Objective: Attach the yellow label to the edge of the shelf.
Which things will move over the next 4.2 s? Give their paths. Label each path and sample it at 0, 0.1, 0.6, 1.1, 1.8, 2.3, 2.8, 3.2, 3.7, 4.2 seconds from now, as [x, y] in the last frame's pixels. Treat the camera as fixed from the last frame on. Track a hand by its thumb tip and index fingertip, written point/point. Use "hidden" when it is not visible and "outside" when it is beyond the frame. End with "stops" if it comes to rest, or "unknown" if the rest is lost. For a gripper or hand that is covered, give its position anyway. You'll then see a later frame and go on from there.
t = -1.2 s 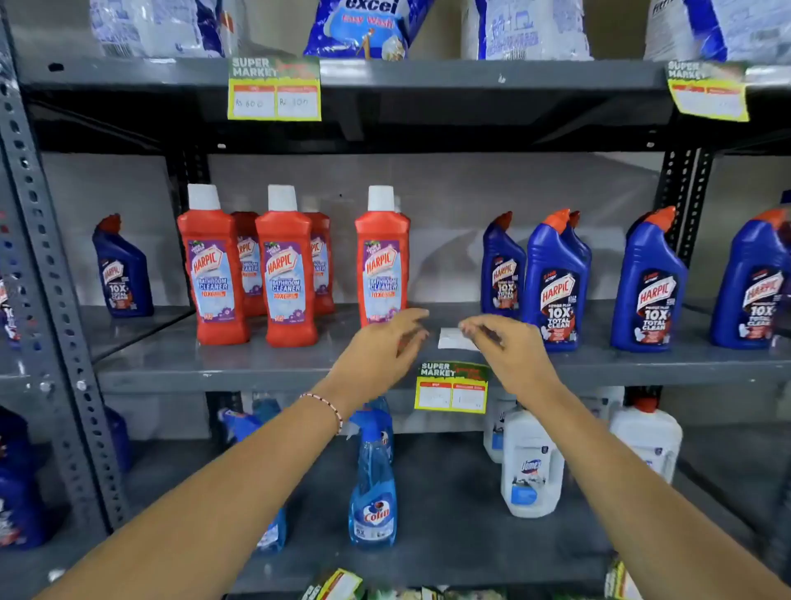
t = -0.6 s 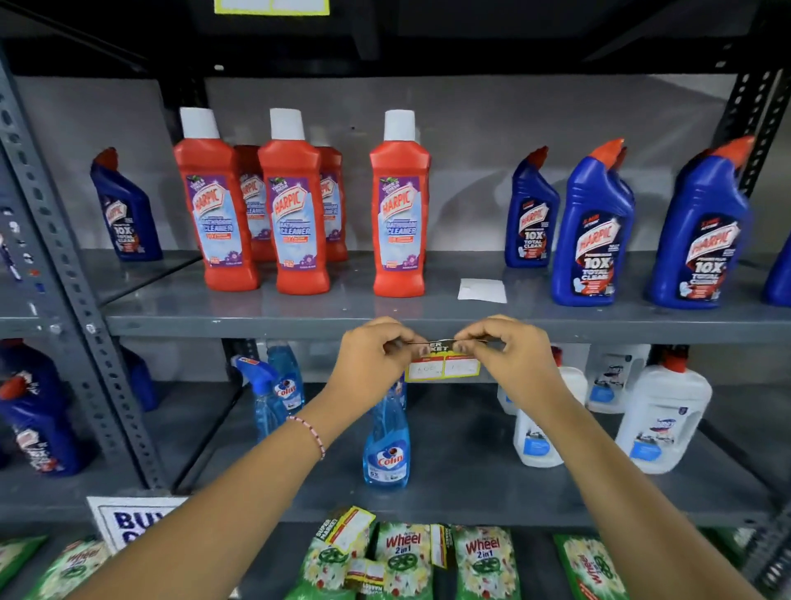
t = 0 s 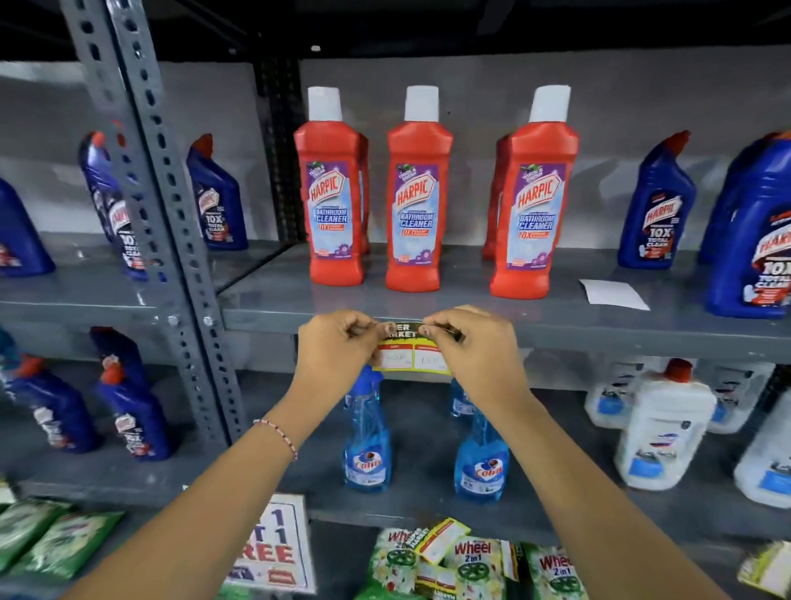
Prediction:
yellow price label: [614, 294] [614, 294] [614, 294] [595, 293] [663, 288] outside outside outside stops
yellow price label: [768, 567] [768, 567] [768, 567] [768, 567] [768, 567] [768, 567] [768, 567] [768, 567] [765, 573] [747, 582]
left hand: [385, 326]/[385, 336] [382, 324]/[379, 336] [369, 323]/[350, 317] [591, 275]/[578, 275] [637, 267]/[639, 269] outside outside [781, 449]/[768, 480] [767, 583]/[774, 585] [738, 570]/[753, 568]
right hand: [428, 329]/[424, 323] [426, 329]/[423, 322] [444, 328]/[446, 315] [611, 290]/[612, 280] [704, 297]/[718, 310] outside outside outside [778, 552]/[766, 541] outside/[790, 575]

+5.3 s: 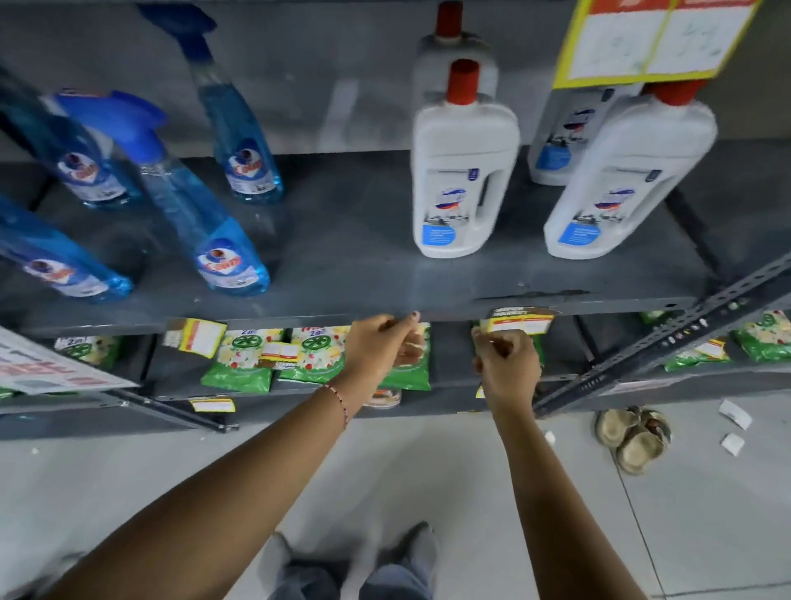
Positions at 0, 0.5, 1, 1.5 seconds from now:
yellow price label: [195, 335] [183, 342] [167, 347] [167, 345]
left hand: [415, 318]/[415, 333] [161, 347]/[136, 348] [124, 341]/[125, 338] [119, 331]/[114, 335]
right hand: [479, 329]/[488, 342] [167, 336]/[166, 313] [162, 339]/[162, 343] [165, 335]/[167, 335]

